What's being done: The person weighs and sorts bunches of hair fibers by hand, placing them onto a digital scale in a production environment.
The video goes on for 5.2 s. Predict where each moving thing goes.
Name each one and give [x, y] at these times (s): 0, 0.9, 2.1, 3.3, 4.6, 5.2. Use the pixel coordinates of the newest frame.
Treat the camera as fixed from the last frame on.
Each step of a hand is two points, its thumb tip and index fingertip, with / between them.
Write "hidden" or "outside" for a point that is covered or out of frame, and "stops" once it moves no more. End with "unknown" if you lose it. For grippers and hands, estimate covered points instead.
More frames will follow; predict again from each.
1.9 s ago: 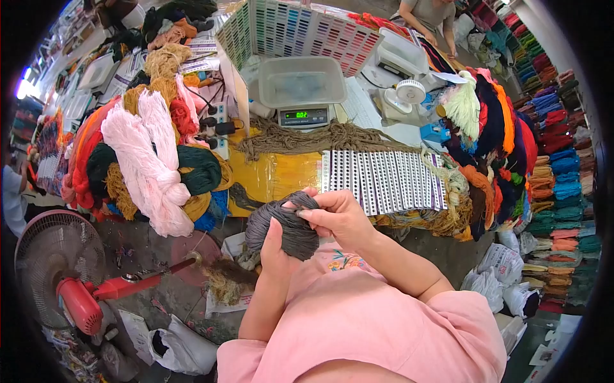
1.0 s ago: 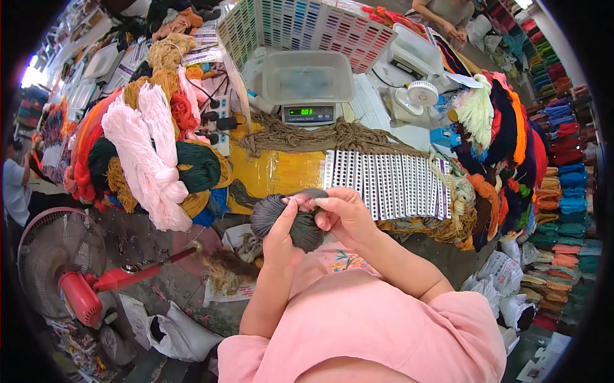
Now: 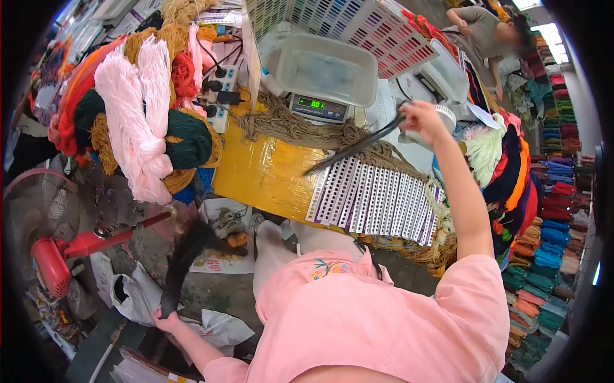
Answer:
large dark grey fiber bundle: [180, 270] [227, 242] [260, 239] [259, 259] [260, 242] [210, 265]
small dark grey fiber bunch: [360, 145] [325, 75] stops
thin dark grey fiber strands: hidden hidden hidden [280, 236] [314, 226] [404, 149]
left hand: [154, 311]/[154, 314] [207, 266]/[211, 266] [259, 225]/[288, 212] [251, 243]/[289, 230] [228, 226]/[227, 239] [204, 266]/[206, 264]
right hand: [406, 107]/[405, 110] [339, 115]/[340, 108] [289, 230]/[283, 230] [283, 255]/[274, 246] [347, 220]/[342, 225] [433, 110]/[424, 116]

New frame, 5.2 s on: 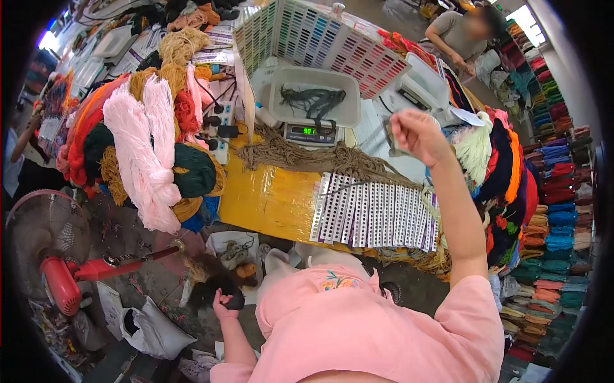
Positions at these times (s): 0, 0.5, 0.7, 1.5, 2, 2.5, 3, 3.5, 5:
large dark grey fiber bundle: [221, 290] [249, 286] [249, 273] [239, 261] [215, 272] [223, 273] [247, 275] [267, 280] [264, 266]
small dark grey fiber bunch: [314, 101] [314, 101] [314, 101] [316, 101] [280, 178] [240, 241] [274, 252] hidden hidden
thin dark grey fiber strands: [384, 153] [351, 80] [331, 88] hidden hidden hidden hidden hidden hidden
left hand: [215, 291]/[216, 289] [225, 304]/[227, 302] [234, 299]/[237, 299] [210, 305]/[213, 304] [196, 305]/[202, 312] [197, 275]/[201, 279] [224, 262]/[227, 267] [229, 267]/[294, 240] [265, 255]/[277, 250]
right hand: [403, 114]/[397, 121] [389, 44]/[384, 48] [333, 101]/[333, 104] [330, 148]/[330, 135] [290, 274]/[293, 270] [248, 249]/[253, 245] [282, 273]/[283, 265] [283, 271]/[278, 266] [295, 254]/[290, 255]

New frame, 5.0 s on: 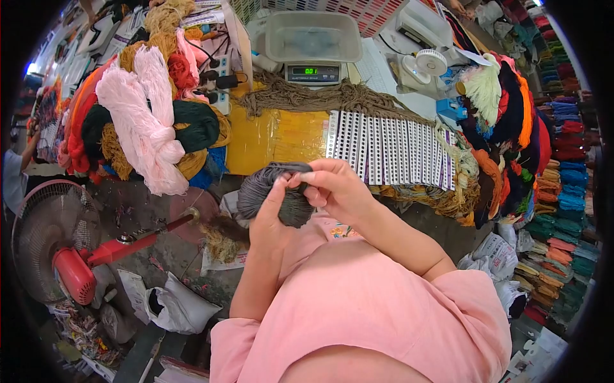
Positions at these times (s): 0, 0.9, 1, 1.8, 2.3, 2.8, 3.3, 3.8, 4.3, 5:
large dark grey fiber bundle: [273, 195] [197, 253] [194, 261] [252, 230] [251, 174] [282, 173] [279, 189] [280, 186] [285, 175] [251, 200]
small dark grey fiber bunch: [296, 169] [363, 106] [359, 94] [304, 37] [311, 41] stops
left hand: [274, 183]/[287, 177] [158, 297]/[160, 298] [176, 284]/[178, 289] [225, 263]/[230, 264] [281, 187]/[289, 189] [295, 157]/[308, 146] [274, 174]/[302, 158] [295, 179]/[312, 158] [296, 163]/[312, 150] [214, 231]/[220, 234]
right hand: [307, 177]/[302, 179] [436, 39]/[433, 40] [407, 37]/[403, 40] [326, 43]/[328, 44] [331, 142]/[329, 134] [314, 161]/[309, 162] [314, 174]/[311, 173] [321, 172]/[313, 173] [326, 164]/[321, 164] [330, 82]/[330, 82]

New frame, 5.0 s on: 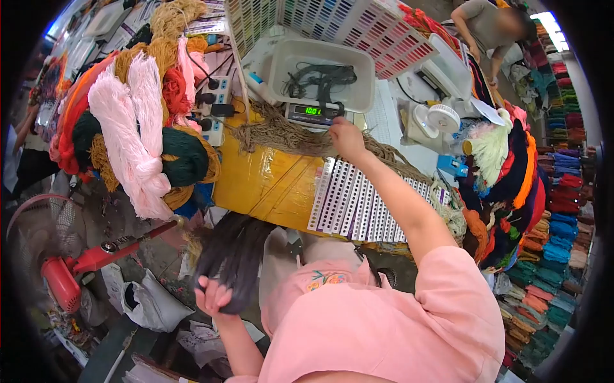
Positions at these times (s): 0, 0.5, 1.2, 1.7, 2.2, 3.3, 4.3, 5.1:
large dark grey fiber bundle: [231, 263] [221, 280] [254, 291] [251, 296] [240, 295] [225, 268] [189, 299] [218, 246]
small dark grey fiber bunch: [320, 81] [237, 189] [262, 287] hidden hidden hidden hidden hidden
small dark grey fiber bunch: hidden hidden hidden hidden hidden [282, 248] [361, 100] [326, 81]
left hand: [195, 289]/[201, 293] [207, 283]/[218, 294] [242, 273]/[246, 289] [218, 283]/[283, 267] [215, 290]/[264, 263] [180, 254]/[181, 270] [170, 298]/[169, 293] [222, 248]/[227, 248]
right hand: [333, 134]/[332, 133] [269, 266]/[263, 266] [289, 279]/[268, 249] [268, 292]/[264, 288] [261, 291]/[260, 293] [316, 247]/[311, 252] [469, 30]/[462, 30] [322, 173]/[321, 164]

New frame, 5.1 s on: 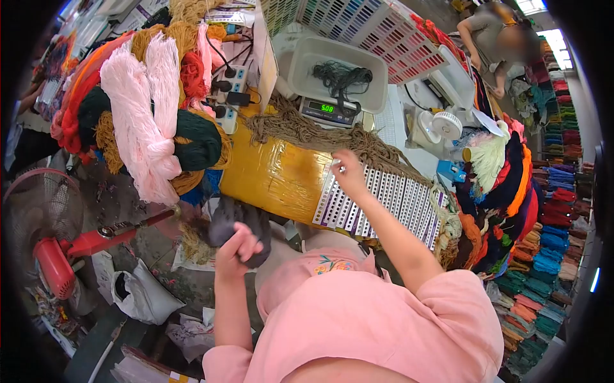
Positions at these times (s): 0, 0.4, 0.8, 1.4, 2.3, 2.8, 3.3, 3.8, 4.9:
large dark grey fiber bundle: [236, 230] [265, 226] [275, 242] [265, 264] [276, 261] [234, 237] [213, 268] [252, 256] [232, 277]
small dark grey fiber bunch: [342, 79] [342, 79] [342, 79] [342, 79] [342, 79] [342, 79] [342, 79] [342, 79] [300, 157]
thin dark grey fiber strands: hidden hidden hidden [284, 245] [293, 244] [334, 194] [409, 93] [354, 81] hidden
left hand: [240, 232]/[245, 232] [275, 212]/[290, 203] [277, 227]/[300, 216] [262, 248]/[292, 236] [292, 249]/[295, 246] [178, 245]/[176, 250] [206, 266]/[209, 265] [225, 279]/[231, 282] [208, 299]/[223, 303]
right hand: [335, 167]/[334, 158] [305, 206]/[304, 203] [297, 234]/[291, 233] [304, 247]/[289, 247] [307, 251]/[295, 249] [419, 160]/[416, 156] [471, 67]/[459, 62] [359, 89]/[358, 89] [305, 255]/[305, 251]

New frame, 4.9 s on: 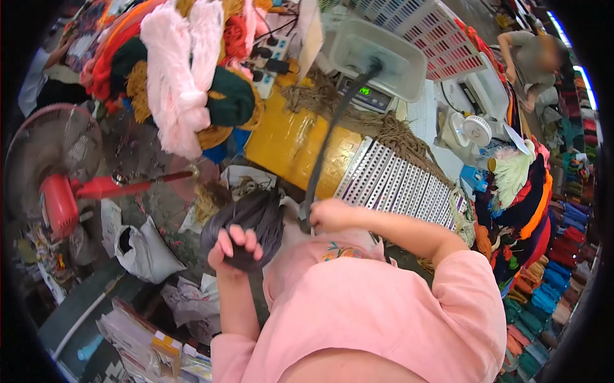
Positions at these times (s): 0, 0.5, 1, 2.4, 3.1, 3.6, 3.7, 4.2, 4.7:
large dark grey fiber bundle: [244, 230] [258, 234] [291, 243] [290, 220] [287, 216] [203, 215] [191, 222] [184, 255] [252, 229]
small dark grey fiber bunch: [331, 129] [269, 180] hidden hidden hidden hidden hidden hidden hidden
small dark grey fiber bunch: hidden hidden hidden [326, 208] [332, 190] [382, 146] [402, 144] [440, 73] [383, 62]
left hand: [213, 248]/[228, 256] [231, 217]/[236, 236] [260, 210]/[325, 205] [302, 209]/[313, 199] [287, 201]/[288, 206] [143, 243]/[141, 244] [134, 256]/[135, 254] [155, 273]/[155, 273] [214, 243]/[219, 245]
right hand: [320, 227]/[321, 224] [285, 218]/[287, 211] [328, 239]/[325, 236] [330, 221]/[320, 217] [351, 199]/[342, 200] [482, 122]/[482, 127] [500, 117]/[498, 121] [544, 61]/[541, 61] [389, 97]/[391, 96]

